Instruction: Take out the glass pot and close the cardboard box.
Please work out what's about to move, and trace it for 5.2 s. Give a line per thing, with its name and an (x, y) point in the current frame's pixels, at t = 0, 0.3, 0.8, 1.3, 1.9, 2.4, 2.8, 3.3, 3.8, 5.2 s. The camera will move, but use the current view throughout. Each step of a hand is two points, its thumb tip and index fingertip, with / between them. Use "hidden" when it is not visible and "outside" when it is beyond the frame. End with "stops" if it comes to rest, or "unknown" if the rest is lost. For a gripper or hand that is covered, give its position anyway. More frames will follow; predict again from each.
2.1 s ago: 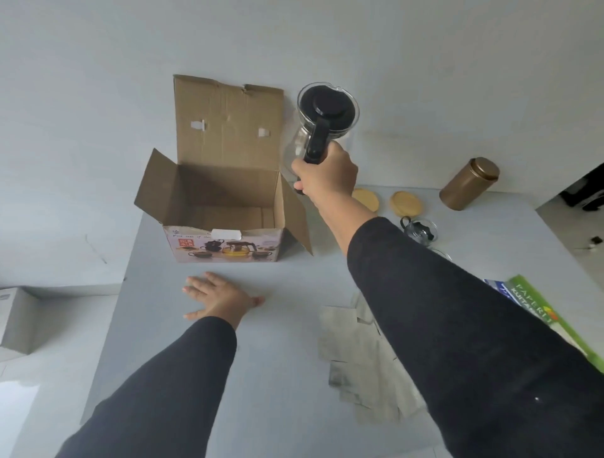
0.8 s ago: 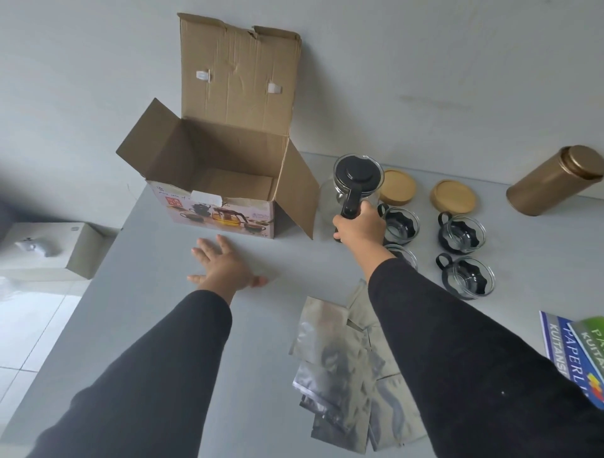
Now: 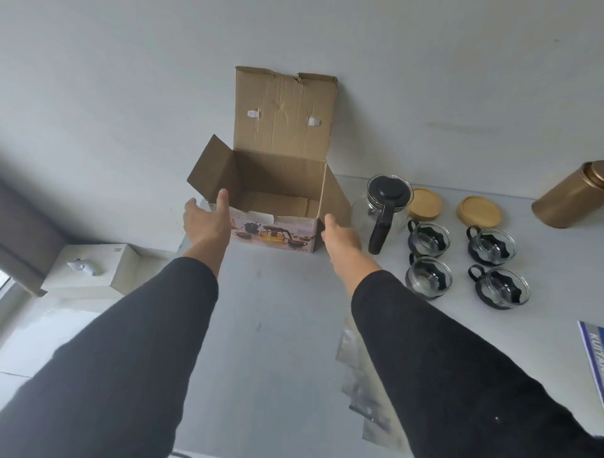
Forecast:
red cardboard box: (272, 203) (260, 200) (246, 192) (254, 195) (254, 198) (255, 195) (257, 195) (261, 195) (264, 196) (265, 170)
left hand: (222, 189)/(195, 199) (193, 192)/(196, 187) (198, 183)/(200, 178) (191, 125)/(196, 137) (160, 83)/(193, 100) (193, 183)/(193, 177) (184, 188)/(193, 183) (186, 193)/(195, 188) (186, 190)/(195, 187) (188, 143)/(187, 139)
right hand: (328, 216)/(320, 237) (312, 208)/(302, 229) (279, 197)/(273, 191) (291, 142)/(286, 154) (304, 90)/(301, 108) (271, 187)/(276, 178) (270, 198)/(272, 189) (257, 206)/(264, 201) (251, 215)/(245, 212) (271, 169)/(283, 138)

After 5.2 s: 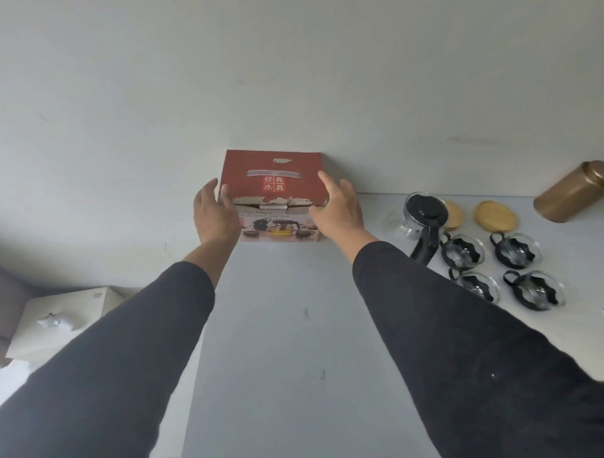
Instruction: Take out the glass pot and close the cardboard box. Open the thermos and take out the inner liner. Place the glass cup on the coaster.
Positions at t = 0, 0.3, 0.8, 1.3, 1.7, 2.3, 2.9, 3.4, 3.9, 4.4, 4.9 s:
red cardboard box: (274, 194) (258, 196) stops
bronze thermos lid: (595, 172) (595, 172) (595, 172) (595, 172) (596, 173) (588, 172) outside (576, 247) outside stops
left hand: (222, 185)/(214, 179) (344, 166)/(334, 158) (601, 241)/(569, 232) outside (603, 214)/(559, 185) outside/(571, 182) (546, 236)/(530, 221) (542, 240)/(533, 220) (580, 237)/(560, 221) (577, 295)/(528, 271) (553, 332)/(496, 289)
right hand: (316, 204)/(322, 169) (447, 199)/(453, 165) outside outside outside (596, 169)/(594, 161) outside (573, 252)/(579, 236) outside (594, 272)/(594, 248) (561, 239)/(559, 221)

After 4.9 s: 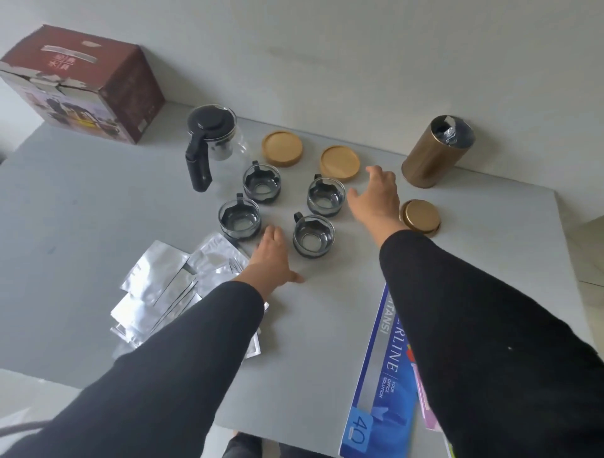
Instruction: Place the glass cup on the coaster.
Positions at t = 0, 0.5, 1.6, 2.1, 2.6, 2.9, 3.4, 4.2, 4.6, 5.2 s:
round wooden coaster: (340, 162) (336, 160) (336, 156) (370, 165) (363, 220) (362, 221) (368, 213) (368, 213) (368, 213) (364, 219)
glass cup with black handle: (326, 195) (326, 195) (326, 195) (326, 195) (326, 195) (326, 195) (325, 194) (344, 153) stops
right hand: (353, 186)/(368, 169) (332, 163)/(352, 149) (322, 169)/(348, 150) (353, 175)/(387, 157) (349, 234)/(377, 208) (346, 231)/(377, 208) (306, 201)/(341, 177) (330, 162)/(354, 145) (327, 162)/(352, 145) (354, 238)/(364, 199)

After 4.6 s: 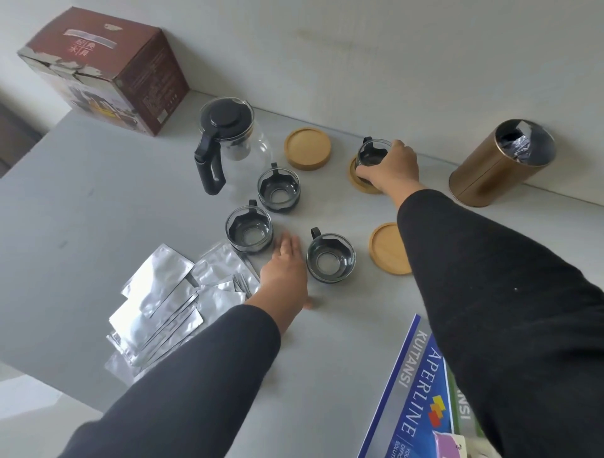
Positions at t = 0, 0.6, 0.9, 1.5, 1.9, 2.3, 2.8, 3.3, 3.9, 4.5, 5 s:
round wooden coaster: (392, 248) (391, 251) (374, 236) (352, 221) stops
glass cup with black handle: (330, 257) (330, 257) (330, 257) (330, 257) (331, 258) (334, 251) (361, 211) stops
glass cup with black handle: (279, 189) (279, 189) (279, 189) (279, 189) (279, 189) (279, 189) (279, 189) (279, 189) (279, 189) (277, 184) (297, 189)
left hand: (308, 297)/(292, 228) (311, 300)/(290, 228) (310, 300)/(291, 229) (309, 299)/(291, 229) (311, 304)/(290, 231) (311, 302)/(289, 231) (310, 300)/(291, 230) (310, 302)/(290, 230) (272, 252)/(268, 233) (221, 240)/(204, 201) (218, 239)/(204, 196)
right hand: (357, 169)/(389, 149) (379, 265)/(397, 217) (366, 255)/(378, 205) (349, 234)/(357, 192) (314, 269)/(349, 217) (315, 273)/(343, 235) (342, 227)/(374, 198) (343, 231)/(374, 198) (299, 191)/(339, 155) (252, 187)/(292, 167) (273, 192)/(314, 173)

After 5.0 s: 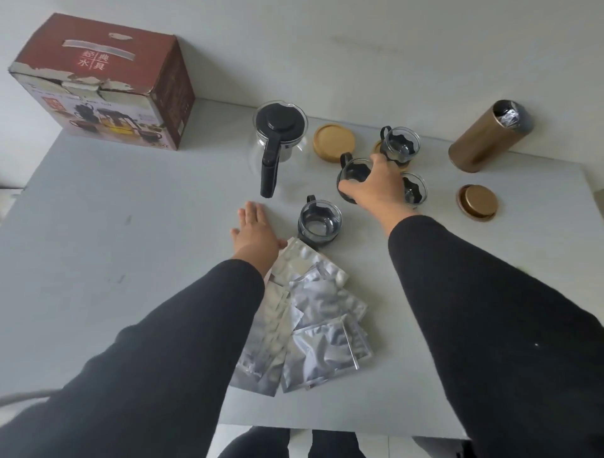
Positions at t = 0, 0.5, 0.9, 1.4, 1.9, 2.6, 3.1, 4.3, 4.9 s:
round wooden coaster: (334, 142) (334, 142) (334, 142) (331, 140) (329, 139) (335, 178) stops
glass cup with black handle: (357, 178) (383, 244) (379, 245) (379, 245) (379, 245) (379, 245) (379, 245) (363, 170) (336, 135)
right hand: (342, 183)/(369, 161) (369, 252)/(393, 222) (368, 221)/(391, 200) (321, 158)/(344, 133) (317, 148)/(341, 125) (322, 193)/(344, 159) (333, 184)/(353, 156) (344, 187)/(366, 148) (323, 149)/(337, 114)

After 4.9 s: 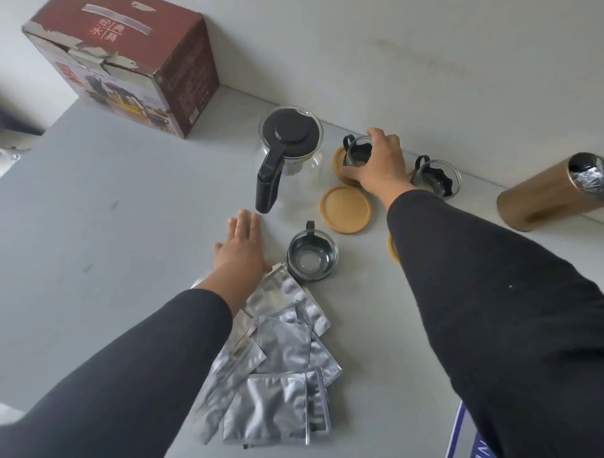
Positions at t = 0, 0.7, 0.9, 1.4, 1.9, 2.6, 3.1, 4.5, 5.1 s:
glass cup with black handle: (312, 254) (312, 254) (312, 254) (310, 252) (357, 207) (347, 199) (341, 207) (341, 212) (341, 212)
left hand: (265, 261)/(251, 210) (265, 261)/(252, 210) (267, 262)/(252, 210) (266, 263)/(252, 212) (266, 259)/(251, 212) (266, 261)/(252, 212) (266, 261)/(252, 212) (270, 261)/(255, 232) (226, 364)/(195, 283)
right hand: (341, 169)/(368, 132) (357, 161)/(387, 147) (320, 219)/(351, 198) (290, 268)/(328, 226) (342, 226)/(373, 181) (335, 217)/(361, 174) (327, 222)/(353, 180) (344, 237)/(387, 194) (287, 361)/(360, 325)

